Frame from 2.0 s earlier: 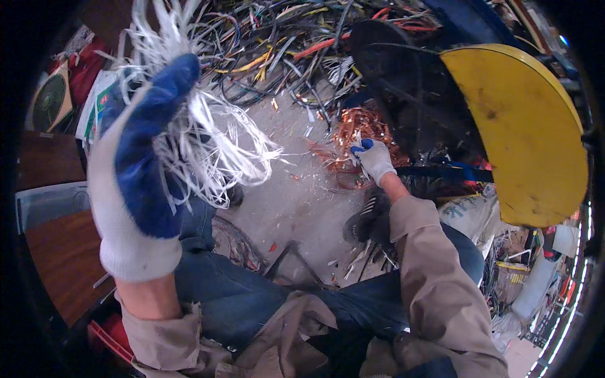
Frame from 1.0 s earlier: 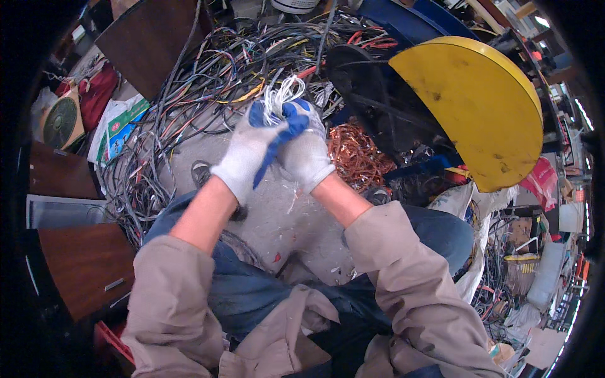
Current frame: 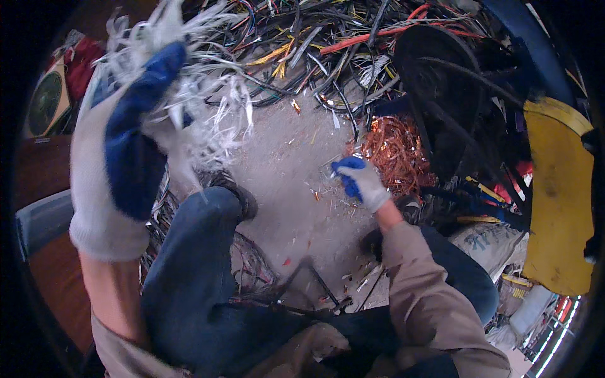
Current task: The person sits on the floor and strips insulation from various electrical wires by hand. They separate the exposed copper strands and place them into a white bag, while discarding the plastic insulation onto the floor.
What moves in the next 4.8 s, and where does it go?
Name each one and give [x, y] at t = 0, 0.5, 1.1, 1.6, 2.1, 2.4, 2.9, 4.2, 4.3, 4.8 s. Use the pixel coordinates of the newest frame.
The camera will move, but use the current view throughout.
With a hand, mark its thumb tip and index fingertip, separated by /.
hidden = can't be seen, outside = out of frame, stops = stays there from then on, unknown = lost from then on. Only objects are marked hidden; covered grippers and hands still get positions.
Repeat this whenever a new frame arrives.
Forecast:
bundle of white filler strands: [180, 94] [253, 119] [186, 98] [185, 100] [186, 98] [189, 103] [167, 94] [311, 77] [425, 147] outside
short grey cable scrap: hidden hidden hidden [372, 157] [415, 241] [424, 226] [501, 212] [520, 290] hidden hidden
left hand: [158, 94]/[169, 58] [261, 122]/[258, 106] [173, 100]/[191, 71] [164, 79]/[168, 62] [165, 63]/[168, 48] [183, 59]/[182, 54] [166, 47]/[171, 33] [335, 74]/[330, 44] [445, 143]/[446, 91] outside
right hand: [337, 171]/[336, 167] [310, 132]/[282, 108] [327, 181]/[326, 169] [380, 150]/[375, 148] [418, 268]/[416, 232] [426, 248]/[424, 219] [500, 231]/[502, 203] [503, 312]/[509, 279] [489, 327]/[490, 306] [340, 311]/[344, 299]

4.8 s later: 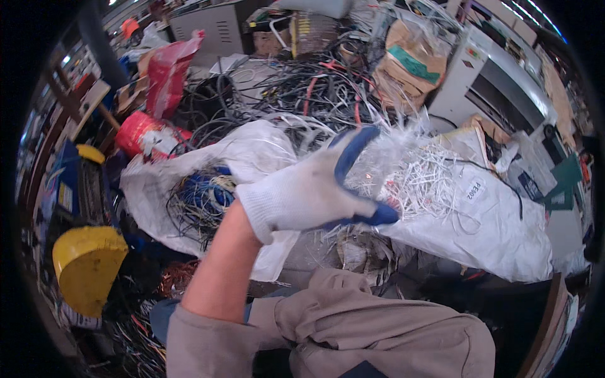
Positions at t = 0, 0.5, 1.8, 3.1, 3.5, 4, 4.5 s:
left hand: [383, 209]/[378, 134] [106, 288]/[113, 279] outside outside outside [170, 351]/[171, 351] [152, 342]/[158, 340]
right hand: [209, 367]/[202, 364] [165, 324]/[150, 302] [182, 377]/outside [169, 196]/[172, 182] [157, 353]/[147, 345] [175, 345]/[169, 336] [172, 350]/[168, 341]

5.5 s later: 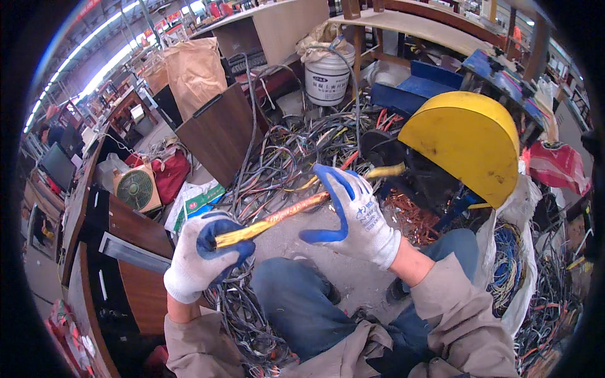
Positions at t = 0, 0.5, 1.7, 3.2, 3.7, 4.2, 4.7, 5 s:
bundle of yellow wires: [298, 208] [341, 225] [404, 201] [376, 228] [391, 222] [378, 239] [389, 253] [406, 273]
black cable sheath: [298, 212] [363, 291] [369, 244] [377, 258] [380, 251] [370, 255] [381, 263] [383, 263]
long copper foil wrap: [295, 209] [353, 243] [395, 240] [389, 242] [396, 238] [390, 254] [399, 266] [414, 283]
small copper foil piece: hidden [300, 204] [316, 207] [351, 231] [355, 234] [351, 227] [359, 233] hidden
left hand: [245, 244]/[235, 230] [316, 221]/[317, 215] [346, 217]/[345, 210] [368, 239]/[371, 234] [375, 245]/[377, 235] [364, 239]/[359, 224] [364, 236]/[367, 228] [327, 219]/[333, 214]
right hand: [315, 230]/[326, 171] [347, 254]/[350, 235] [400, 213]/[394, 218] [379, 247]/[386, 248] [386, 242]/[384, 250] [380, 260]/[384, 257] [387, 270]/[394, 269] [400, 282]/[406, 285]

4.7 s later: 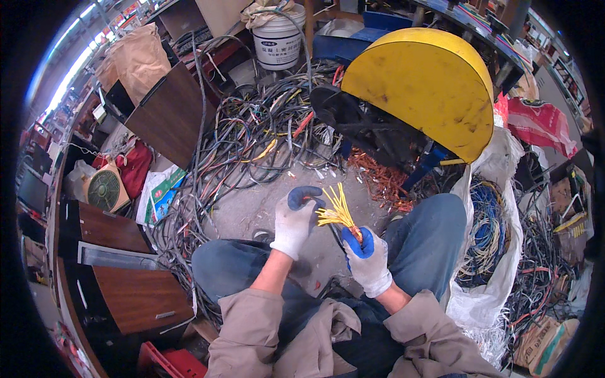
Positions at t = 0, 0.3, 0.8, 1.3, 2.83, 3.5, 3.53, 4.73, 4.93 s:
bundle of yellow wires: [344, 219] [367, 241] [390, 221] [397, 159] [261, 174] [313, 148] [315, 148] [453, 67] [506, 112]
black cable sheath: [336, 232] [340, 231] [366, 214] [357, 192] [270, 174] [331, 125] [333, 124] [401, 154] [514, 168]
long copper foil wrap: [356, 234] [377, 253] [394, 233] [383, 193] [280, 184] [323, 162] [325, 161] [425, 137] [495, 119]
left hand: [313, 202]/[316, 193] [277, 188]/[283, 181] [351, 179]/[344, 174] [355, 228]/[357, 227] [243, 154]/[266, 147] [290, 190]/[299, 193] [289, 191]/[299, 194] [350, 237]/[358, 239] [326, 216]/[335, 219]
right hand: [343, 239]/[351, 238] [360, 252]/[368, 255] [379, 230]/[380, 236] [392, 167]/[371, 172] [264, 191]/[270, 199] [301, 165]/[304, 173] [303, 166]/[306, 173] [442, 56]/[436, 65] [526, 37]/[509, 35]

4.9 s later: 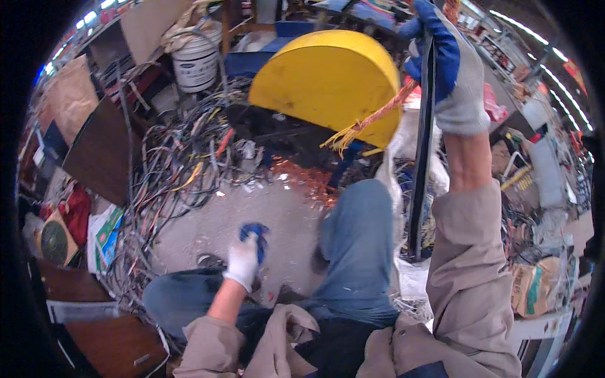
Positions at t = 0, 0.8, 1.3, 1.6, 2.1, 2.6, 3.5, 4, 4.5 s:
bundle of yellow wires: [406, 93] [534, 258] [455, 23] [87, 94] [97, 136] [157, 160] [180, 185] [165, 224] [162, 223]
long copper foil wrap: [395, 102] [519, 266] [485, 53] [145, 102] [170, 223] [186, 183] [232, 230] [281, 228] [294, 167]
left hand: [256, 227]/[265, 228] [271, 179]/[272, 181] [269, 57]/[316, 35] unknown
right hand: [425, 17]/[407, 20] [559, 231]/[551, 235] [485, 79]/[452, 94] [80, 154]/[128, 133] [116, 166]/[126, 180] [211, 213]/[213, 227] [204, 200]/[208, 222] [263, 227]/[270, 233] [290, 168]/[298, 163]

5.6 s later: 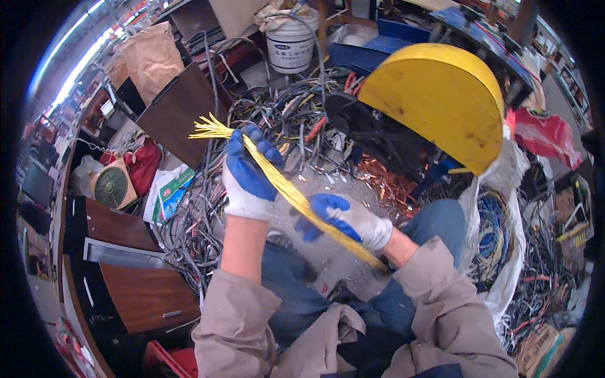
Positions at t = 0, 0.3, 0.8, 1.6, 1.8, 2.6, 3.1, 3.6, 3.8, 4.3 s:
bundle of yellow wires: [288, 192] [286, 169] [288, 168] [296, 170] [301, 175] [293, 173] [292, 174] [299, 178] [304, 180] [280, 178]
single white filler strand: hidden [269, 144] [280, 146] [308, 161] [306, 156] [303, 166] [303, 171] [299, 168] [315, 173] [331, 166]
left hand: [235, 133]/[249, 129] [290, 169]/[295, 160] [291, 182]/[295, 164] [310, 184]/[309, 171] [306, 184]/[306, 171] [308, 180]/[314, 172] [311, 180]/[314, 176] [317, 183]/[319, 182] [320, 189]/[323, 186] [291, 177]/[305, 174]
right hand: [318, 207]/[304, 209] [313, 204]/[310, 205] [326, 195]/[323, 190] [339, 172]/[333, 177] [341, 171]/[333, 176] [339, 176]/[330, 178] [338, 178]/[334, 179] [341, 174]/[335, 176] [352, 162]/[345, 165] [360, 161]/[354, 153]

